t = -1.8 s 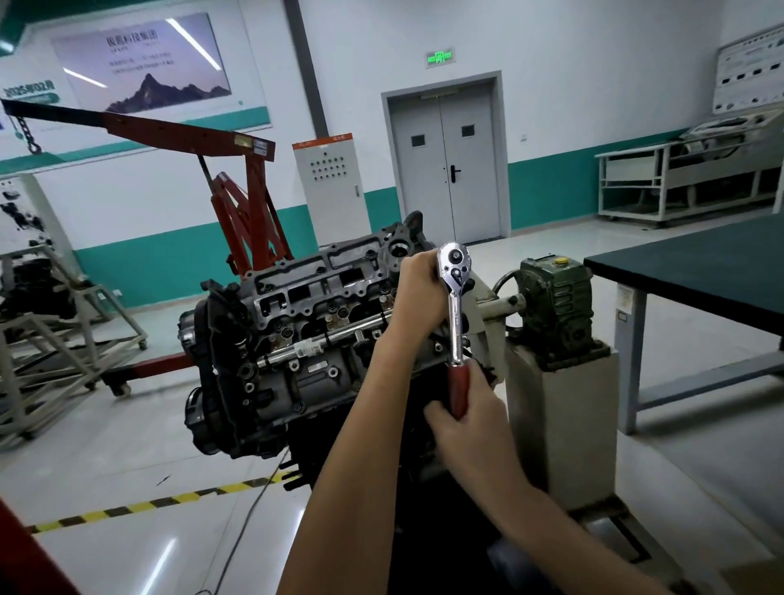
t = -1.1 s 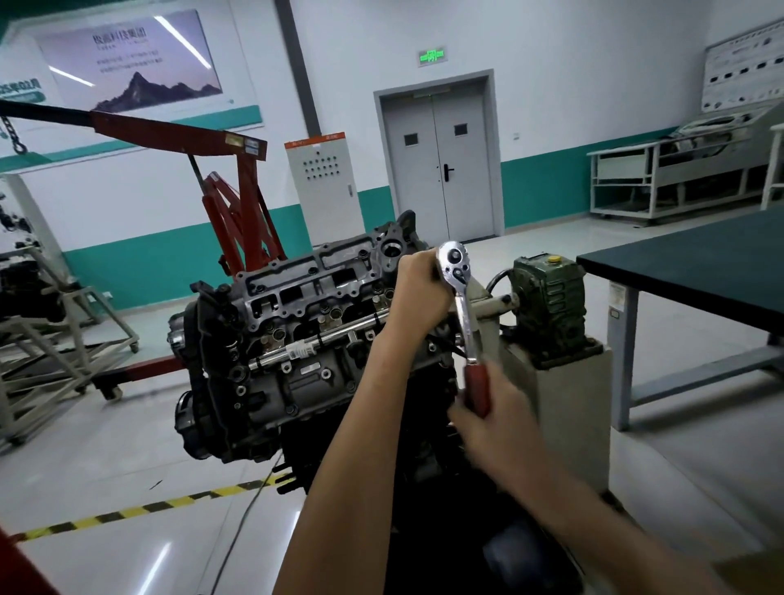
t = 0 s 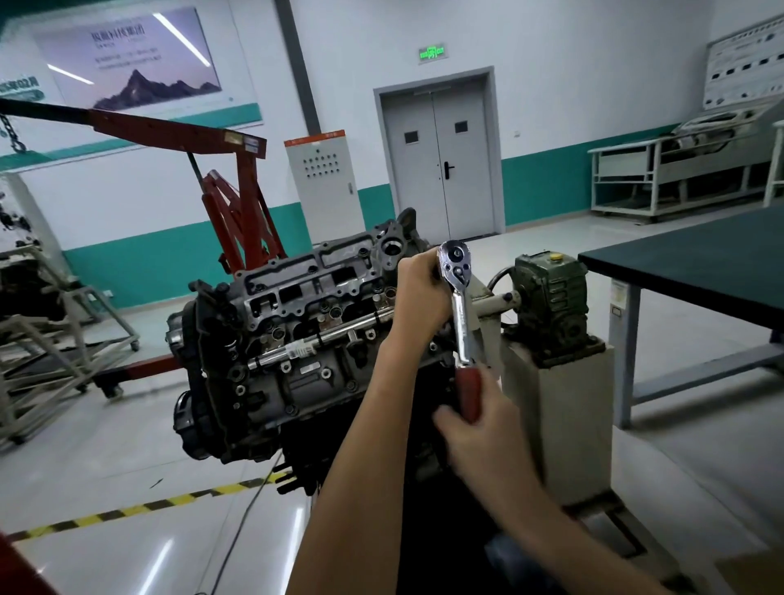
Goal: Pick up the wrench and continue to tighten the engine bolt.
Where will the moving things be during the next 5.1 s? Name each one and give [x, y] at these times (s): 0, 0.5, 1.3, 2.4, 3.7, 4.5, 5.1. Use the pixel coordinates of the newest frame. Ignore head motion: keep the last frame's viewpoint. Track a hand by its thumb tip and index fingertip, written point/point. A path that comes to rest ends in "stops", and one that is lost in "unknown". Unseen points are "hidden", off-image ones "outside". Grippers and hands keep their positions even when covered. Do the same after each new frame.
ratchet wrench with red handle and extension bar: [462, 330] [495, 308] [457, 329] [505, 302] [497, 309] [461, 327] [478, 322]
right hand: [436, 406]/[445, 395] [512, 370]/[511, 347] [424, 403]/[432, 392] [530, 365]/[520, 336] [514, 379]/[513, 354] [437, 405]/[447, 396] [469, 403]/[480, 393]

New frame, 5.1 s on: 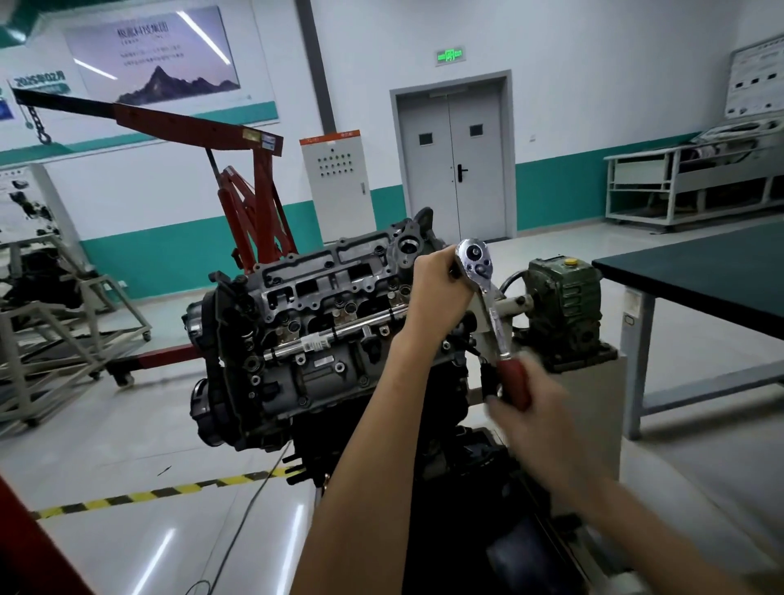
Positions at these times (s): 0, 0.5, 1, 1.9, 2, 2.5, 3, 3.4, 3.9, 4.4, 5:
ratchet wrench with red handle and extension bar: [495, 321] [519, 294] [518, 305] [505, 318] [479, 325] [516, 308] [532, 295] [464, 323] [506, 316] [531, 295] [521, 301]
right hand: [483, 401]/[495, 391] [556, 352]/[547, 331] [537, 379]/[527, 348] [500, 392]/[511, 379] [446, 402]/[457, 393] [531, 376]/[528, 353] [563, 359]/[550, 336] [426, 398]/[439, 386] [510, 390]/[513, 362] [564, 355]/[555, 334] [548, 370]/[534, 339]

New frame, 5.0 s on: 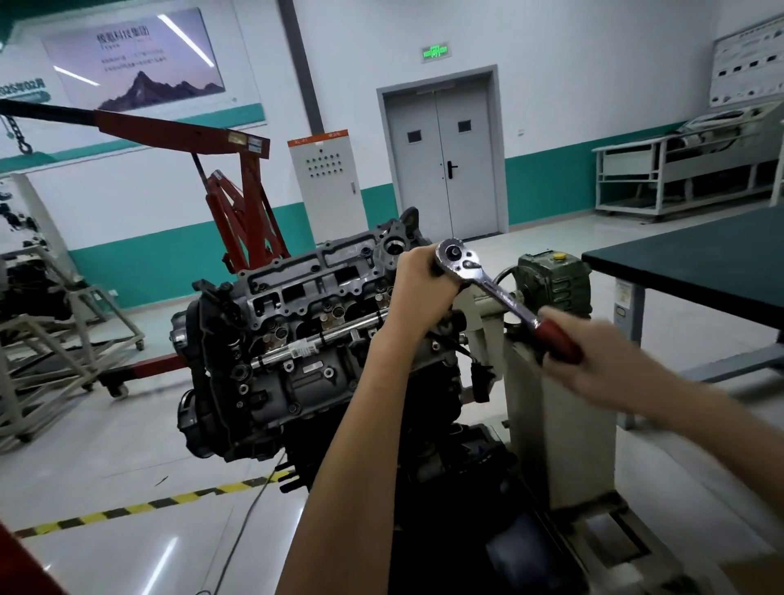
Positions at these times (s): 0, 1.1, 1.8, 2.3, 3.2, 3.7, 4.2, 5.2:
ratchet wrench with red handle and extension bar: [506, 301] [450, 326] [468, 327] [465, 328] [504, 311] [453, 327] [468, 328] [510, 296]
right hand: [536, 369]/[519, 339] [421, 405]/[428, 388] [447, 404]/[452, 387] [430, 403]/[441, 396] [521, 388]/[514, 358] [427, 405]/[433, 387] [446, 407]/[458, 396] [545, 359]/[533, 335]

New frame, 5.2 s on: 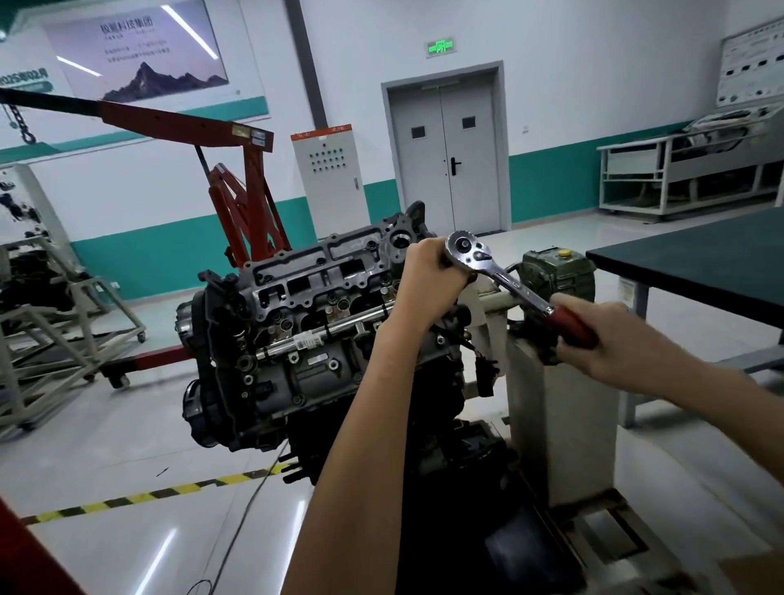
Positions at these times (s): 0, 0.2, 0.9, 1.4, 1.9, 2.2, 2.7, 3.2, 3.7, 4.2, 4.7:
ratchet wrench with red handle and extension bar: [518, 290] [490, 315] [478, 319] [517, 286] [511, 304] [483, 318] [514, 292] [507, 306] [469, 319] [467, 322] [505, 310]
right hand: [552, 353]/[541, 329] [489, 390]/[495, 372] [460, 396]/[471, 384] [554, 343]/[538, 322] [528, 380]/[516, 351] [470, 398]/[480, 382] [544, 353]/[527, 328] [520, 385]/[519, 361] [439, 397]/[446, 385] [438, 400]/[447, 390] [513, 379]/[513, 352]

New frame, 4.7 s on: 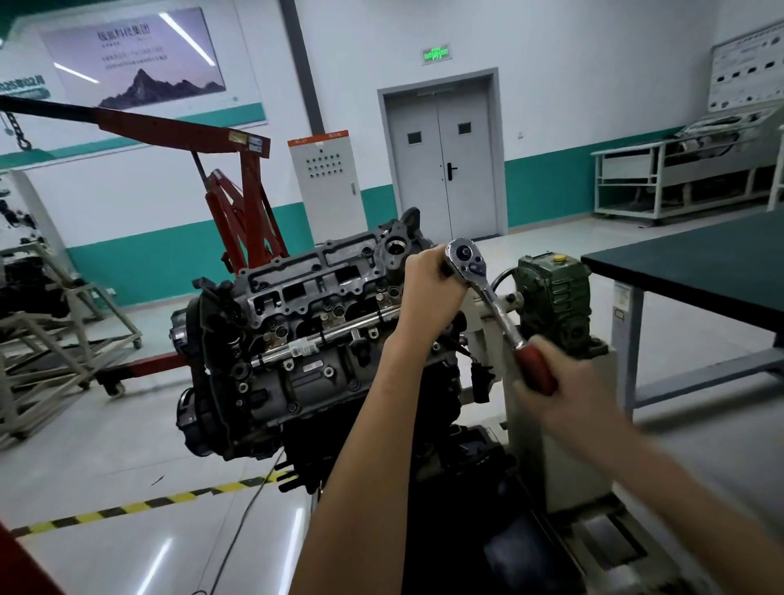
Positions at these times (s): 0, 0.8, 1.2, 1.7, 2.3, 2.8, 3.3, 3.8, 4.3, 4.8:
ratchet wrench with red handle and extension bar: [499, 317] [450, 329] [510, 302] [516, 294] [513, 301] [475, 324] [452, 329] [488, 322] [508, 300] [508, 302]
right hand: [507, 386]/[507, 359] [416, 410]/[423, 396] [533, 367]/[529, 341] [551, 361]/[538, 336] [543, 370]/[531, 351] [460, 404]/[464, 382] [417, 408]/[426, 396] [489, 398]/[497, 376] [538, 368]/[528, 336] [542, 375]/[518, 341]

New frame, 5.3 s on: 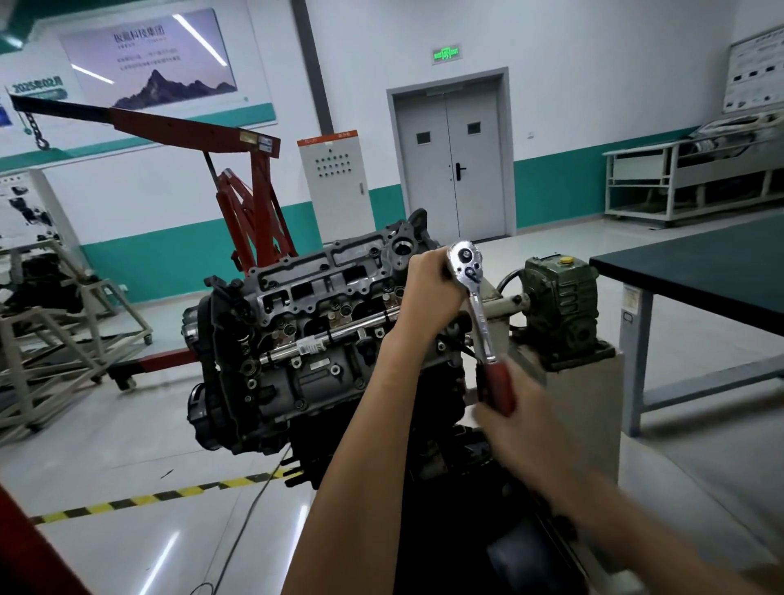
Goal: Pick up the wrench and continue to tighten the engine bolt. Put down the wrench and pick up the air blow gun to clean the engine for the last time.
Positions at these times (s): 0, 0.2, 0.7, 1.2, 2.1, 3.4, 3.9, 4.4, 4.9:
ratchet wrench with red handle and extension bar: [480, 326] [525, 290] [501, 316] [463, 329] [524, 284] [718, 249] outside outside outside
left hand: [467, 267]/[457, 286] [466, 270]/[458, 286] [470, 267]/[460, 287] [467, 265]/[455, 282] [464, 272]/[460, 287] [601, 242]/[604, 233] outside unknown
right hand: [465, 407]/[468, 382] [564, 351]/[552, 333] [511, 393]/[507, 372] [433, 407]/[440, 394] [572, 334]/[560, 316] [731, 323]/[705, 348] outside unknown

